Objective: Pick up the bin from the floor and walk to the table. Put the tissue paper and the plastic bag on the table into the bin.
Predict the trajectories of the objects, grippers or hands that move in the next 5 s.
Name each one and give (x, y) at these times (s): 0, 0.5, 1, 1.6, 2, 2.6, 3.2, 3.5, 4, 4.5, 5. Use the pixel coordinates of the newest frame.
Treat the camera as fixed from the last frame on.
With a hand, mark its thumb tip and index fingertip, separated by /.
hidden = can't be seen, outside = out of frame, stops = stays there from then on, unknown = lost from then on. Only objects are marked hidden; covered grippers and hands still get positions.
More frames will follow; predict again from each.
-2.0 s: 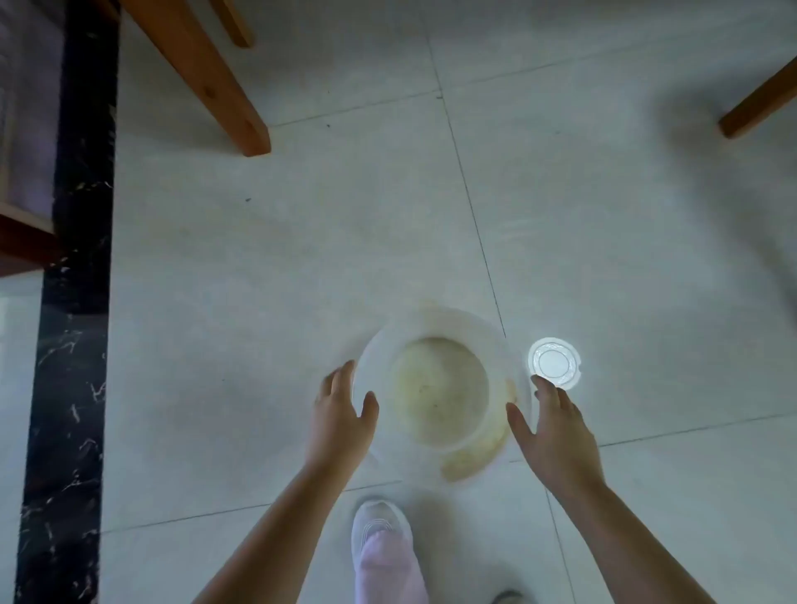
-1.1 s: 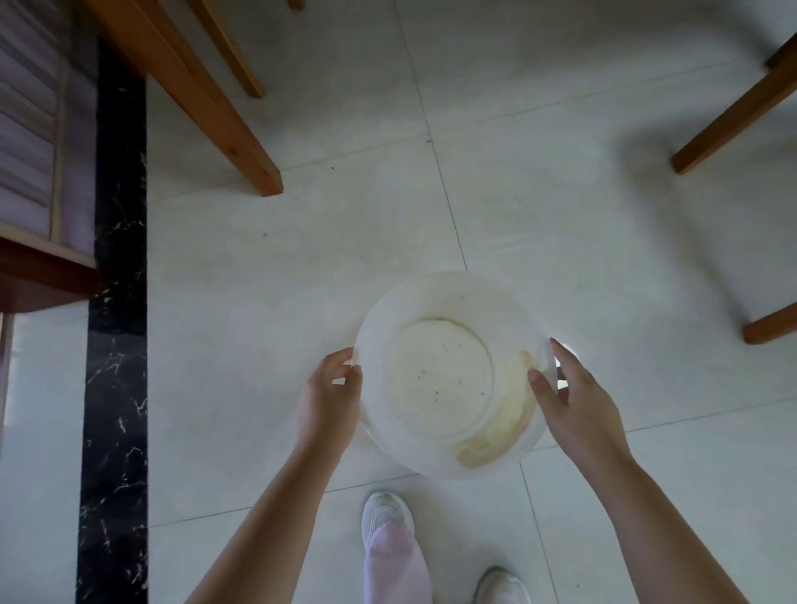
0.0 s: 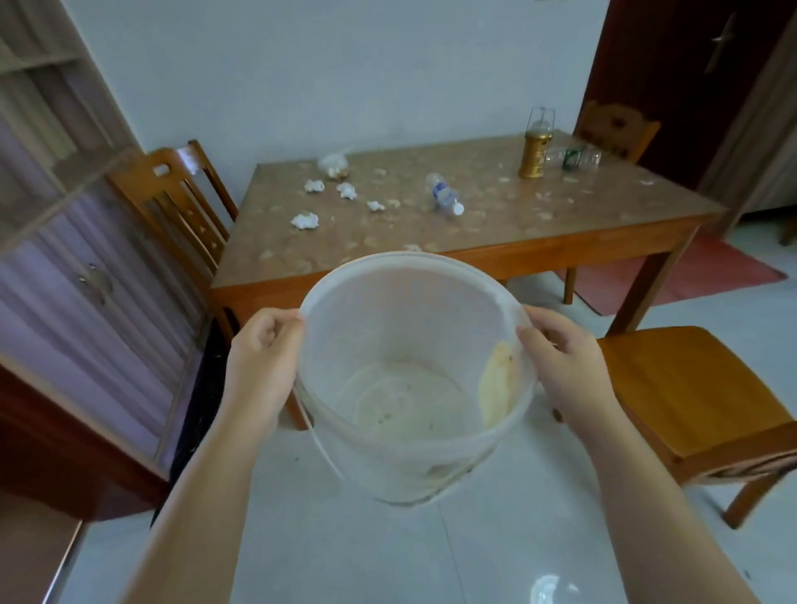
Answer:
translucent plastic bucket: (415, 371) (338, 333) (221, 311) (290, 227) (283, 181) (215, 155) (211, 139) (209, 140) (207, 151) (210, 155) (223, 148)
crumpled white tissue: (305, 220) (305, 220) (305, 220) (305, 220) (305, 220) (305, 220) (305, 220) (305, 220) (301, 221) (306, 225) (314, 202)
left hand: (295, 316)/(310, 312) (172, 271)/(186, 263) (68, 254)/(77, 237) (204, 201)/(199, 175) (212, 169)/(204, 144) (156, 139)/(149, 118) (165, 134)/(161, 111) (167, 136)/(160, 114) (161, 145)/(153, 124) (162, 147)/(153, 131) (181, 140)/(173, 127)
right hand: (517, 319)/(500, 302) (478, 227)/(443, 201) (360, 232)/(339, 207) (375, 189)/(363, 174) (347, 157)/(337, 145) (273, 142)/(265, 134) (280, 153)/(276, 148) (296, 189)/(297, 186) (297, 224)/(298, 216) (309, 229)/(309, 226) (312, 207)/(314, 206)

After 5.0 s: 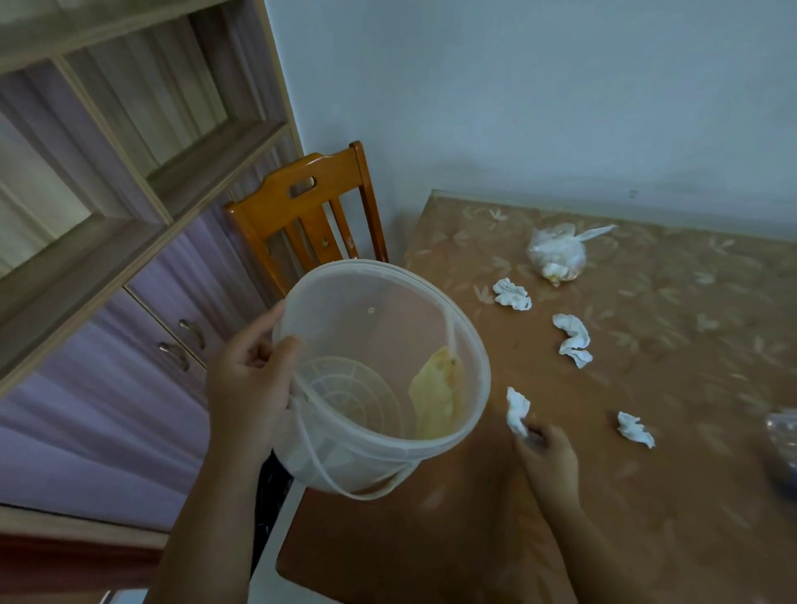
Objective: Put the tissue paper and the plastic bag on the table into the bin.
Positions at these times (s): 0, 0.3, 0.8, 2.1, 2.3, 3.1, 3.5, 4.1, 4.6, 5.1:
translucent plastic bucket: (377, 376) (402, 374) (474, 380) (560, 329) (564, 329) (532, 369) (438, 414) outside (72, 468) (213, 319)
crumpled white tissue: (518, 412) (558, 373) (550, 343) (565, 367) (571, 366) (544, 417) (450, 474) outside (73, 518) (203, 352)
small crumpled white tissue: (635, 430) (635, 430) (635, 430) (633, 427) (636, 430) (616, 431) (577, 384) outside (77, 455) (213, 311)
left hand: (293, 337)/(285, 297) (324, 328)/(320, 285) (407, 317)/(410, 273) (504, 287)/(519, 248) (509, 287)/(526, 250) (462, 322)/(472, 285) (348, 371)/(338, 326) outside outside (137, 279)/(122, 250)
right hand: (512, 430)/(516, 423) (545, 396)/(557, 383) (542, 378)/(555, 348) (635, 428)/(646, 412) (625, 431)/(639, 420) (608, 430)/(611, 430) (560, 390)/(571, 381) (164, 525)/(173, 479) (195, 405)/(207, 377) (311, 324)/(310, 299)

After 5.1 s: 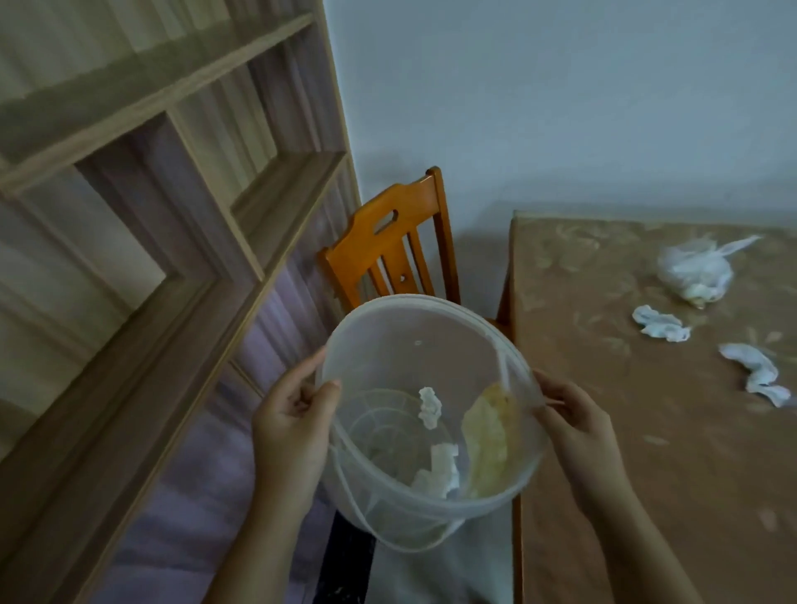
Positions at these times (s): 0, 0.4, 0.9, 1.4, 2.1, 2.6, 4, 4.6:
translucent plastic bucket: (431, 418) (462, 318) (477, 240) (534, 207) (670, 186) (678, 196) (610, 179) (603, 166)
crumpled white tissue: (441, 469) (464, 357) (465, 270) (517, 232) (648, 206) (657, 217) (589, 194) (583, 180)
small crumpled white tissue: (430, 407) (470, 314) (480, 238) (532, 204) (668, 183) (679, 194) (608, 174) (601, 160)
long twisted white tissue: (757, 371) (757, 371) (757, 371) (757, 371) (757, 366) (748, 389) (659, 230) (598, 206)
left hand: (334, 378)/(333, 348) (400, 263)/(404, 237) (437, 190)/(440, 167) (502, 152)/(509, 128) (640, 138)/(658, 114) (643, 152)/(655, 130) (584, 146)/(596, 119) (579, 133)/(589, 108)
right hand: (530, 406)/(524, 374) (557, 342)/(566, 313) (564, 277)/(579, 252) (615, 250)/(631, 232) (762, 346)/(776, 340) (759, 373)/(779, 372) (658, 216)/(674, 199) (677, 267)/(693, 261)

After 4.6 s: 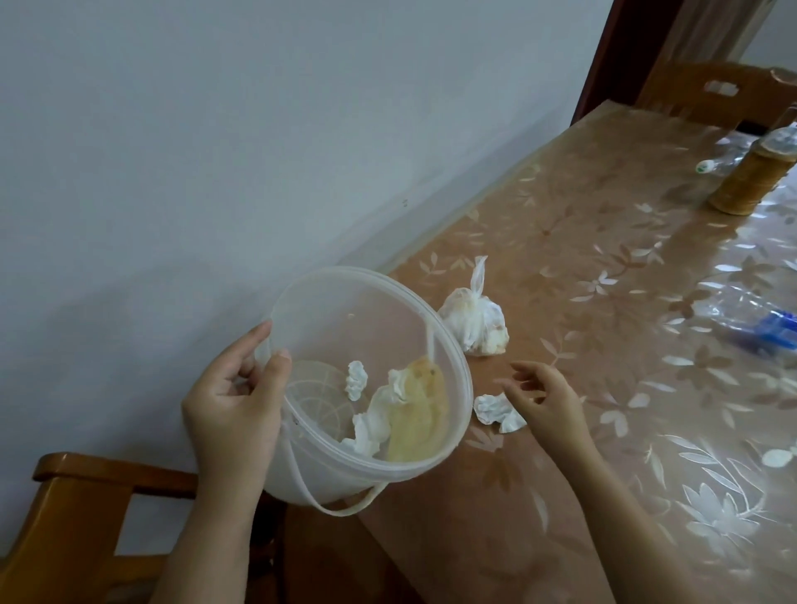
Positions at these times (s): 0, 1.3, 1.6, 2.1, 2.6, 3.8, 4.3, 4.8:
translucent plastic bucket: (366, 387) (376, 395) (365, 407) (361, 406) (352, 409) (350, 339) (350, 333) (345, 343)
crumpled white tissue: (362, 436) (380, 451) (371, 461) (364, 456) (354, 458) (347, 387) (348, 378) (343, 390)
small crumpled white tissue: (356, 380) (377, 385) (366, 397) (355, 399) (340, 404) (342, 332) (345, 326) (338, 335)
long twisted white tissue: (386, 401) (405, 408) (396, 418) (388, 417) (374, 425) (363, 335) (363, 329) (357, 338)
crumpled white tissue: (499, 412) (500, 424) (502, 423) (497, 371) (415, 371) (353, 373) (355, 365) (349, 376)
knotted white plastic bag: (474, 320) (474, 320) (474, 320) (474, 320) (474, 320) (467, 323) (459, 325) (460, 336)
left hand: (280, 349)/(267, 319) (281, 365)/(263, 327) (272, 374)/(249, 335) (263, 368)/(239, 331) (257, 371)/(241, 342) (268, 313)/(258, 282) (270, 309)/(262, 279) (264, 318)/(244, 283)
right hand: (500, 384)/(504, 364) (514, 433)/(513, 421) (519, 432)/(517, 422) (516, 384)/(520, 373) (440, 385)/(443, 369) (459, 340)/(481, 308) (440, 338)/(462, 301) (463, 347)/(466, 330)

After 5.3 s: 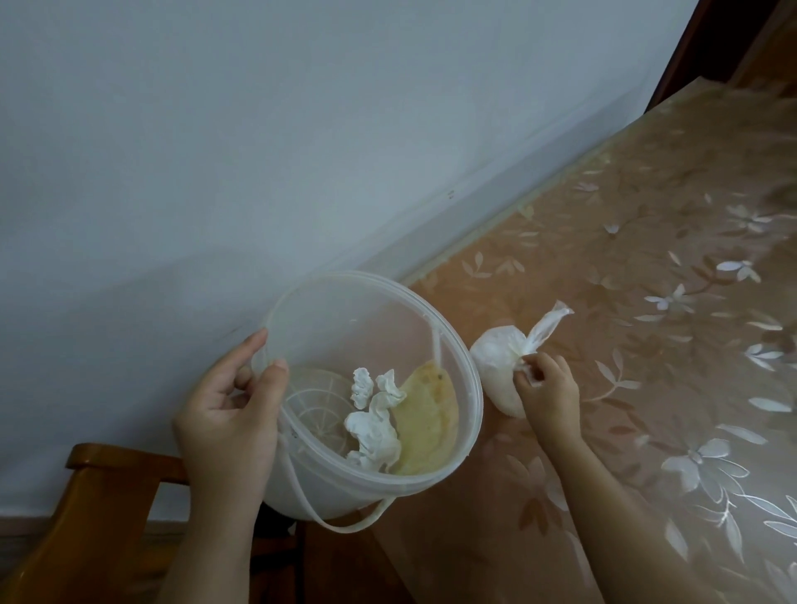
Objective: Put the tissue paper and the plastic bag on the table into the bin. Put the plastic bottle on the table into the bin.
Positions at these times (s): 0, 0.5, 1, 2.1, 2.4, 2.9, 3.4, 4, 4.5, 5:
translucent plastic bucket: (371, 397) (387, 420) (420, 427) (530, 573) outside outside hidden hidden hidden hidden
small crumpled white tissue: (361, 387) (376, 412) (400, 419) hidden hidden hidden hidden hidden hidden hidden
long twisted white tissue: (386, 394) (402, 418) (428, 426) hidden hidden hidden hidden hidden hidden hidden
crumpled white tissue: (372, 435) (386, 464) (410, 472) hidden hidden hidden hidden hidden hidden hidden
knotted white plastic bag: (504, 365) (532, 354) (518, 326) outside outside outside hidden hidden hidden hidden
left hand: (276, 362)/(254, 324) (293, 369)/(280, 341) (325, 363)/(315, 337) (404, 481)/(415, 465) outside outside unknown
right hand: (520, 370)/(519, 365) (558, 351)/(558, 348) (559, 315)/(567, 306) (699, 582)/(692, 553) outside outside unknown

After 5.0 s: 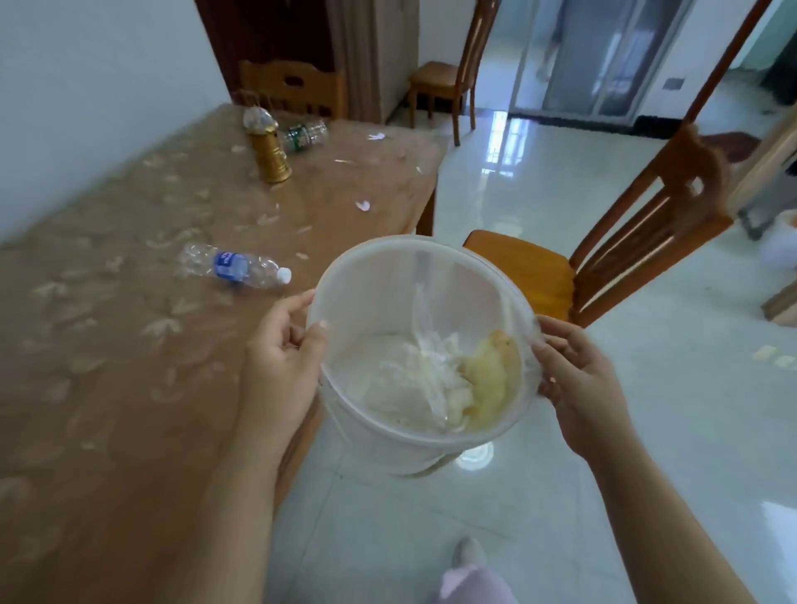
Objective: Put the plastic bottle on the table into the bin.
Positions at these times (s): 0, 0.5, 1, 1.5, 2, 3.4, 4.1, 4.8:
translucent plastic bucket: (426, 352) (344, 260) (236, 192) (163, 208) (152, 222) (161, 216) (187, 194) (172, 194)
knotted white plastic bag: (417, 380) (346, 282) (240, 212) (176, 223) (169, 232) (170, 228) (199, 209) (187, 209)
clear plastic bottle with blue label: (235, 266) (235, 266) (235, 266) (235, 266) (235, 266) (165, 179) (175, 229) (156, 192)
left hand: (322, 319)/(324, 291) (248, 258)/(240, 231) (145, 192)/(121, 162) (72, 215)/(37, 177) (72, 248)/(32, 219) (82, 238)/(43, 204) (106, 218)/(67, 181) (95, 216)/(51, 185)
right hand: (531, 332)/(532, 316) (414, 223)/(406, 212) (302, 161)/(293, 154) (216, 180)/(203, 172) (208, 220)/(203, 220) (210, 184)/(183, 160) (201, 208)/(165, 199) (195, 186)/(173, 168)

